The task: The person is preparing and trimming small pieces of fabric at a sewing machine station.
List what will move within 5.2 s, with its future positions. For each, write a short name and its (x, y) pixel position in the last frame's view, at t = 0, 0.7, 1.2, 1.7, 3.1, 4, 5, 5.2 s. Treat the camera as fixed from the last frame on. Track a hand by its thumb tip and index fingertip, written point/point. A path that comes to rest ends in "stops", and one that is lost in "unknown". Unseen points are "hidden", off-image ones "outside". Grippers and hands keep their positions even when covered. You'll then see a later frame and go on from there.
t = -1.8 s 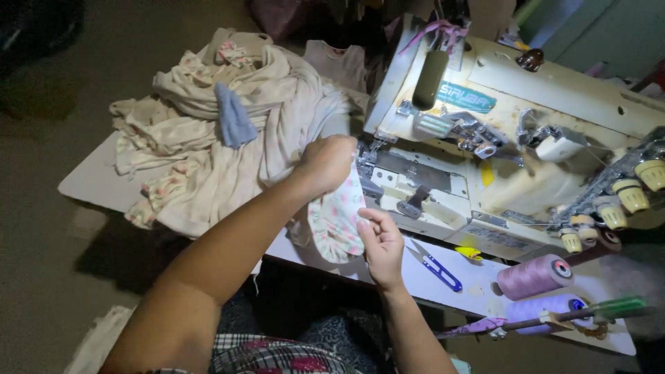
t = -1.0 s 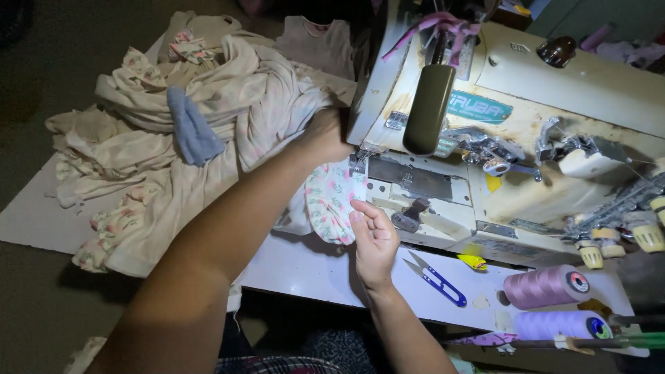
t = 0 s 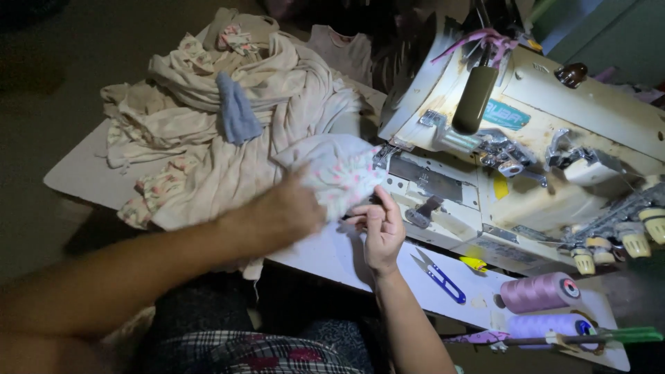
cream garment with floral trim: (330, 171) (302, 178) (342, 176) (346, 164) (320, 174) (343, 195) (347, 186) (348, 185)
left hand: (318, 217)/(308, 217) (252, 201)/(273, 206) (343, 239)/(333, 232) (345, 237)/(370, 202) (311, 223)/(313, 215) (361, 169)/(349, 176) (368, 131)/(366, 128) (376, 106)/(373, 114)
right hand: (374, 209)/(378, 188) (337, 193)/(339, 179) (351, 227)/(354, 224) (369, 239)/(366, 236) (347, 204)/(350, 193) (355, 221)/(353, 216) (357, 225)/(357, 213) (358, 221)/(360, 209)

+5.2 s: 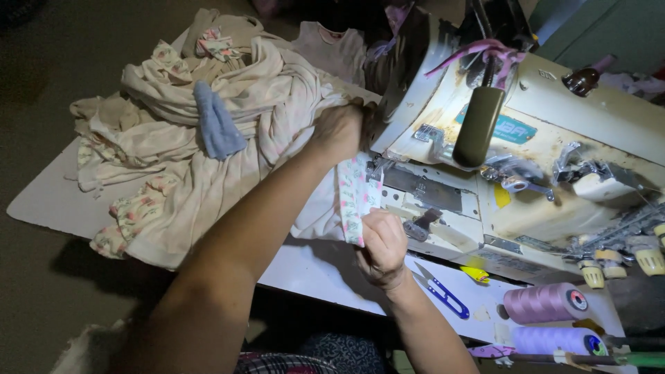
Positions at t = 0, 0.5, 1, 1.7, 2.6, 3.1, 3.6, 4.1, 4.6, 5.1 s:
cream garment with floral trim: (341, 197) (336, 187) (332, 177) (289, 220) (342, 199) (353, 216) (351, 183) (343, 186) (319, 180) (297, 205)
left hand: (368, 111)/(365, 118) (361, 117)/(364, 116) (327, 241)/(302, 210) (244, 301)/(259, 298) (356, 225)/(355, 198) (359, 191)/(357, 190) (365, 211)/(343, 179) (358, 159)/(349, 138) (291, 168)/(286, 186) (265, 246)/(274, 246)
right hand: (352, 239)/(353, 225) (359, 215)/(360, 208) (358, 215)/(360, 210) (314, 257)/(309, 245) (335, 307)/(346, 314) (348, 254)/(354, 254) (355, 266)/(360, 261) (362, 212)/(367, 206) (355, 225)/(356, 208) (340, 220)/(342, 212)

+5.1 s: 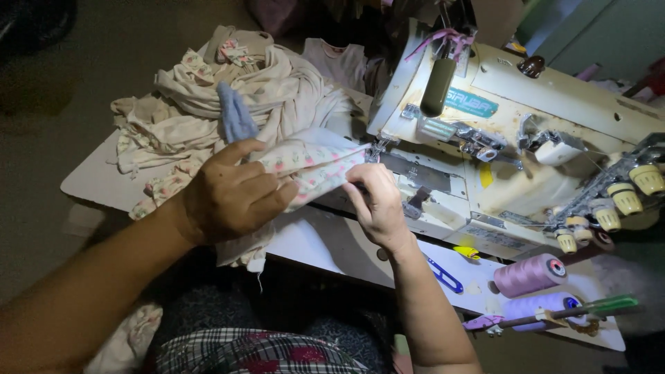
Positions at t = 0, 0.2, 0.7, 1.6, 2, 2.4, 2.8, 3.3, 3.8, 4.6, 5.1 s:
cream garment with floral trim: (310, 164) (325, 164) (339, 156) (340, 146) (348, 189) (344, 192) (342, 181) (345, 178) (339, 177) (334, 173) (334, 159)
left hand: (288, 185)/(293, 188) (322, 206)/(313, 210) (344, 234)/(362, 198) (361, 198)/(340, 183) (360, 168)/(357, 170) (358, 165)/(354, 165) (358, 137)/(353, 142) (368, 129)/(359, 130) (363, 137)/(356, 147) (367, 276)/(368, 268) (358, 213)/(356, 188)
right hand: (344, 184)/(345, 178) (342, 205)/(346, 193) (359, 232)/(363, 228) (358, 213)/(360, 202) (358, 217)/(364, 203) (359, 214)/(365, 204) (359, 204)/(365, 197) (360, 197)/(364, 192) (368, 188)/(366, 185) (345, 258)/(347, 243) (356, 249)/(364, 256)

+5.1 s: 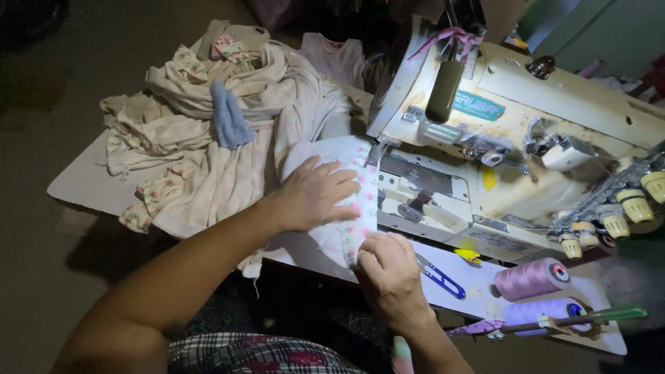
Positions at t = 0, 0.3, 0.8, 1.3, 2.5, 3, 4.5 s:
cream garment with floral trim: (332, 161) (340, 191) (328, 147) (333, 165) (322, 150) (326, 149) (328, 136)
left hand: (357, 216)/(355, 190) (361, 174)/(360, 163) (353, 209)/(347, 196) (359, 200)/(345, 196) (370, 210)/(383, 196) (371, 221)/(375, 196) (354, 181)/(357, 172)
right hand: (355, 255)/(363, 262) (350, 226)/(361, 229) (346, 229)/(349, 226) (349, 275)/(349, 272) (343, 230)/(349, 225) (349, 230)/(355, 227) (362, 195)/(362, 190)

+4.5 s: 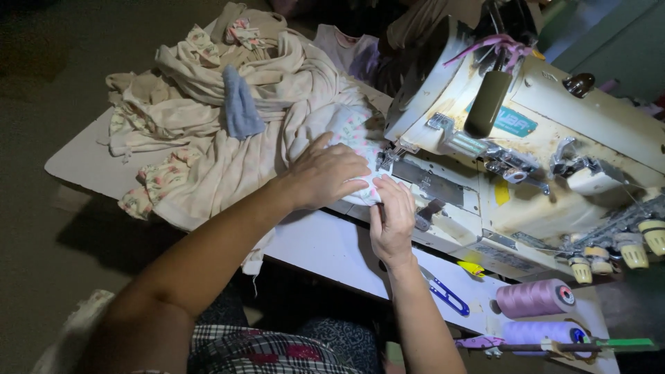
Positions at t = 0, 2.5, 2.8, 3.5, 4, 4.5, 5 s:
cream garment with floral trim: (343, 135) (333, 136) (333, 136) (338, 127) (331, 127) (348, 133) (338, 131)
blue thread snips: (445, 293) (445, 293) (445, 293) (445, 293) (445, 293) (438, 278) (433, 267)
left hand: (366, 184)/(369, 174) (412, 141)/(424, 112) (426, 139)/(432, 127) (376, 143)/(373, 148) (374, 125)/(377, 113) (358, 175)/(358, 157) (349, 168)/(349, 152)

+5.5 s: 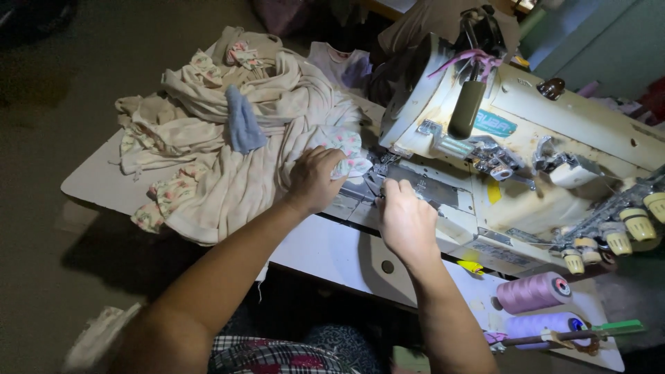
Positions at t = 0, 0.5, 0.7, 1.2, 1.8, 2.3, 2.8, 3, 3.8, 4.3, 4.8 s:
cream garment with floral trim: (328, 143) (327, 151) (326, 161) (329, 160) (328, 156) (326, 159) (326, 154) (326, 152) (299, 115) (187, 279) outside
blue thread snips: (380, 190) (390, 200) (378, 210) (375, 206) (376, 206) (375, 206) (371, 203) (366, 201) (419, 267) (421, 276) (414, 275)
left hand: (345, 167)/(343, 166) (338, 205)/(352, 193) (336, 235)/(347, 218) (343, 204)/(352, 186) (352, 181)/(342, 188) (356, 190)/(344, 199) (355, 174)/(345, 177) (356, 172)/(345, 178) (243, 79)/(245, 86) unknown
right hand: (380, 201)/(387, 186) (390, 209)/(396, 196) (377, 216)/(382, 202) (372, 214)/(377, 200) (372, 214)/(376, 200) (372, 213)/(377, 199) (366, 214)/(375, 199) (363, 210)/(370, 195) (411, 268)/(417, 248) stops

